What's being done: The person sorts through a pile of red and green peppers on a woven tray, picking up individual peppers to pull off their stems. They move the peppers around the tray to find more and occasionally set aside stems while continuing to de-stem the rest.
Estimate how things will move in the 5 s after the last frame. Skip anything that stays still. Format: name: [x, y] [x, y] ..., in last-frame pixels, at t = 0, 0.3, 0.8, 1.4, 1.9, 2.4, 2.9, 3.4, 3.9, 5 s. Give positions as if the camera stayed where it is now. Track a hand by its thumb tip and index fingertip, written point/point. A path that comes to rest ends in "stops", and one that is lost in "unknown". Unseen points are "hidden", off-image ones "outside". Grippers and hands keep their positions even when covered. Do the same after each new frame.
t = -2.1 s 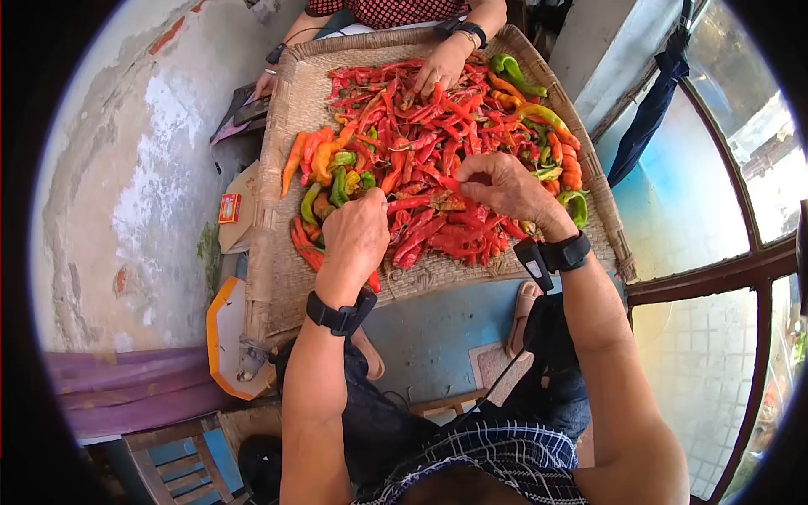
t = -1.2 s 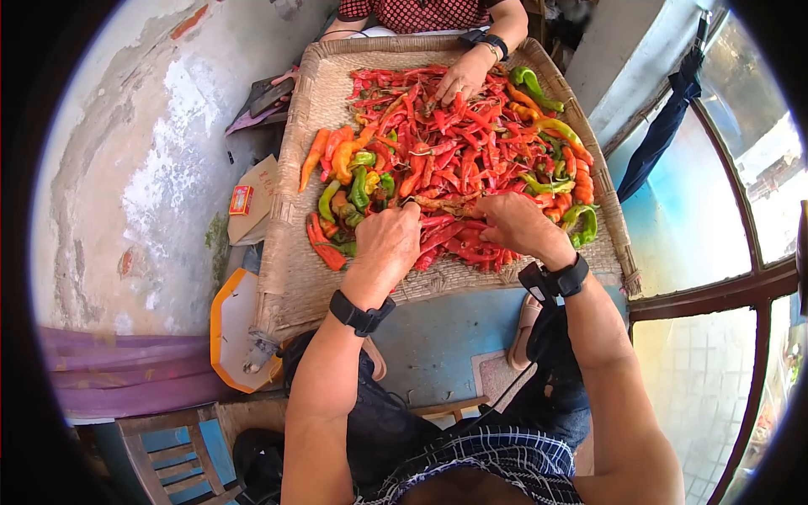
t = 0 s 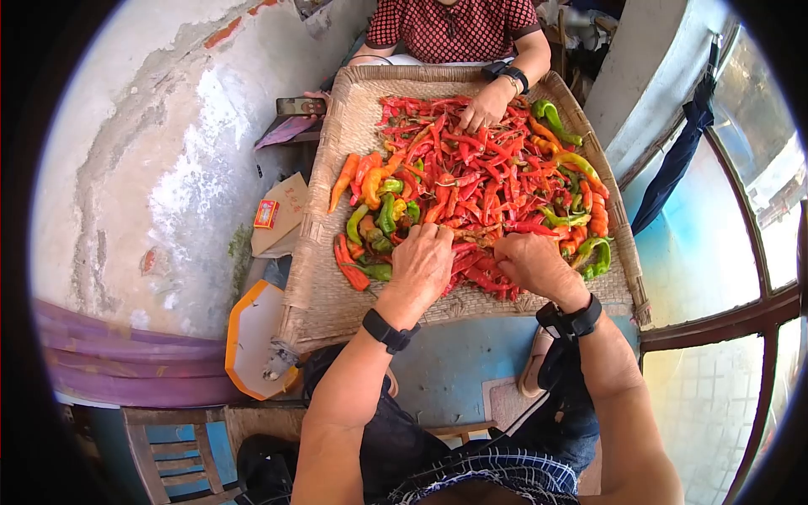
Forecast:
left hand: [449, 252]/[443, 244] [460, 263]/[452, 250] [452, 258]/[449, 252] [445, 259]/[442, 251] [451, 262]/[444, 253] [449, 263]/[443, 249] [451, 262]/[443, 249] [450, 259]/[453, 227] [447, 257]/[448, 246] [454, 238]/[454, 214]
right hand: [504, 268]/[504, 258] [512, 246]/[515, 247] [475, 211]/[460, 178] [483, 244]/[475, 238] [509, 185]/[515, 163] [479, 234]/[472, 208] [533, 199]/[527, 184] [500, 226]/[495, 211] [501, 217]/[499, 191] [472, 236]/[461, 204]

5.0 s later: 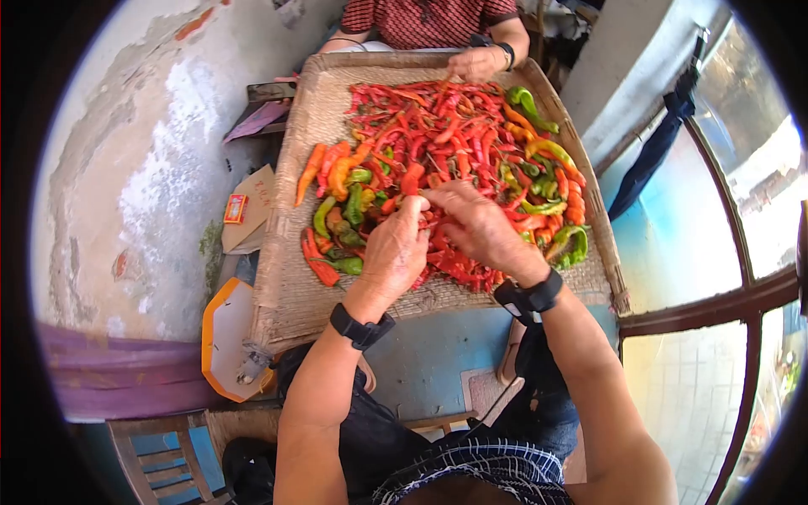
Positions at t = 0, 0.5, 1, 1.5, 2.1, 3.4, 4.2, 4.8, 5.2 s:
left hand: [425, 229]/[424, 203] [418, 229]/[418, 219] [419, 224]/[421, 215] [420, 224]/[422, 217] [415, 221]/[418, 207] [433, 235]/[430, 229] [420, 232]/[418, 222] [417, 232]/[411, 223] [416, 232]/[410, 223]
right hand: [443, 227]/[430, 193] [483, 207]/[481, 203] [467, 205]/[470, 189] [508, 155]/[523, 131] [466, 178]/[467, 163] [441, 237]/[448, 220] [476, 197]/[479, 176] [476, 251]/[468, 237] [484, 220]/[481, 213]

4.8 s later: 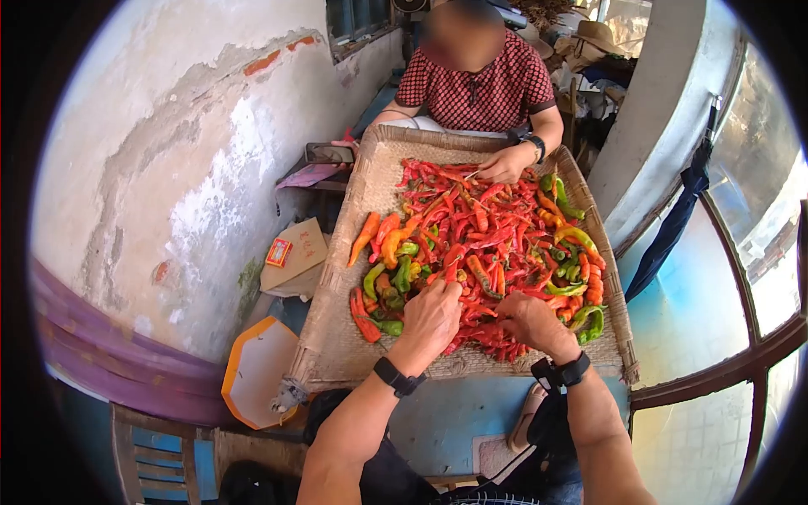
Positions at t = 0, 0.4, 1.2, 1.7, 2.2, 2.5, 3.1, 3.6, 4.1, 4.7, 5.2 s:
short orange-red pepper: hidden hidden hidden hidden hidden hidden [494, 298] [476, 283] [476, 283] hidden hidden
left hand: [457, 304]/[453, 296] [455, 304]/[451, 296] [459, 303]/[454, 293] [446, 302]/[451, 289] [442, 296]/[445, 286] [428, 284]/[432, 272] [492, 301]/[490, 285] [457, 285]/[457, 284] [463, 311]/[474, 298] [454, 294]/[451, 290] [447, 282]/[444, 271]
right hand: [504, 325]/[499, 312] [515, 299]/[513, 293] [478, 303]/[478, 283] [501, 311]/[498, 302] [483, 306]/[475, 292] [497, 289]/[497, 280] [498, 302]/[498, 297] [528, 244]/[535, 241] [502, 300]/[503, 286] [527, 261]/[524, 258] [492, 298]/[491, 289]

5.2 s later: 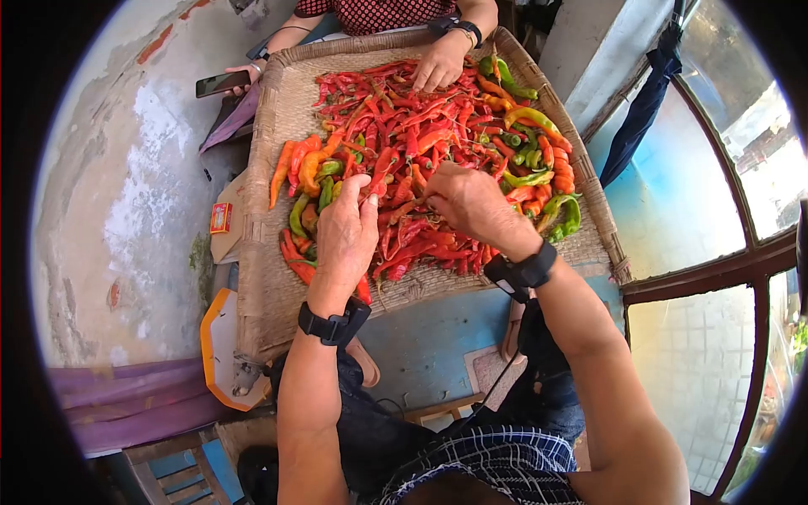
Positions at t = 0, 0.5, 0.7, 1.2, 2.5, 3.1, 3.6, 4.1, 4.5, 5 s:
glossy red pepper: hidden hidden [422, 232] [421, 229] [332, 166] [414, 207] hidden hidden hidden hidden
left hand: [372, 196]/[366, 183] [389, 210]/[384, 200] [389, 218]/[392, 192] [410, 243]/[415, 222] [297, 170]/[302, 170] [411, 201]/[409, 199] [398, 196]/[393, 190] [405, 201]/[398, 187] [398, 206]/[396, 190] [396, 195]/[397, 184]
right hand: [436, 202]/[433, 192] [471, 164]/[476, 168] [470, 177]/[473, 180] [462, 171]/[465, 176] [485, 183]/[481, 182] [420, 219]/[420, 203] [483, 154]/[484, 138] [492, 190]/[494, 184] [461, 211]/[463, 210] [465, 217]/[478, 211]

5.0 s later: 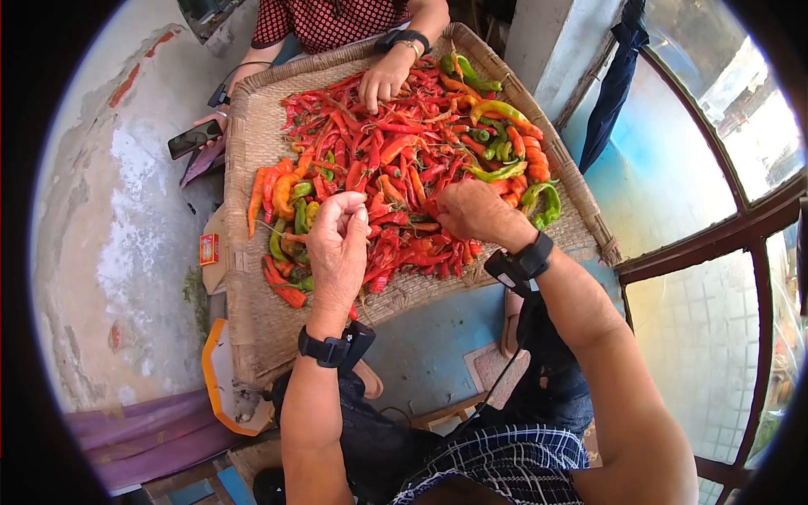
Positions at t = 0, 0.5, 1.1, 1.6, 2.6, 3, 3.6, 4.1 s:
slim orange-red pepper: hidden hidden hidden hidden hidden [398, 184] [380, 211] hidden
left hand: [362, 210]/[362, 199] [379, 233]/[384, 219] [382, 244]/[387, 225] [424, 268]/[432, 243] [362, 202]/[359, 202] [380, 219]/[375, 217] [362, 206]/[361, 205] [347, 204]/[354, 202]
right hand: [440, 220]/[453, 213] [458, 194]/[434, 175] [468, 209]/[461, 209] [440, 196]/[437, 180] [430, 165]/[429, 163] [415, 174]/[411, 172] [390, 214]/[385, 197] [415, 186]/[415, 173]

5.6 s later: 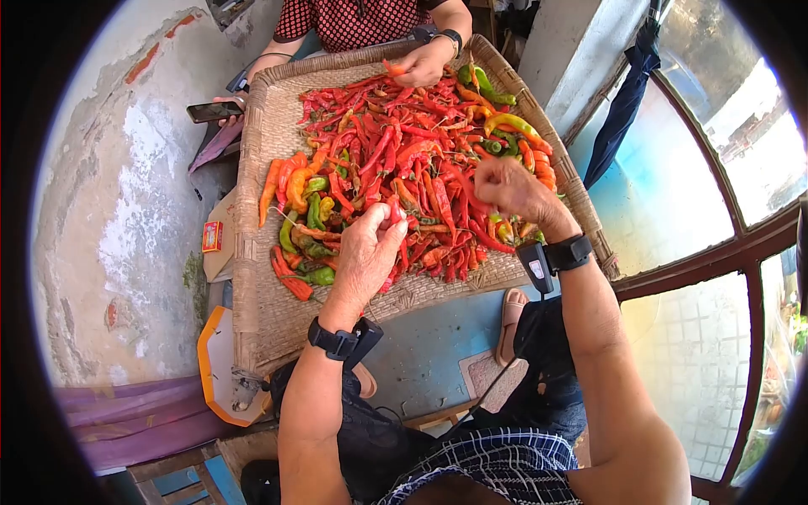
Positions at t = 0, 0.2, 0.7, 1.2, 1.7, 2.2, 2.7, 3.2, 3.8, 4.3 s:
right hand: [476, 198]/[485, 203] [461, 144]/[467, 131] [459, 213]/[457, 202] [468, 211]/[474, 205] [483, 224]/[484, 221] [463, 237]/[467, 233] [436, 181]/[434, 139] [421, 192]/[399, 168] [462, 217]/[448, 200] [476, 203]/[481, 198]

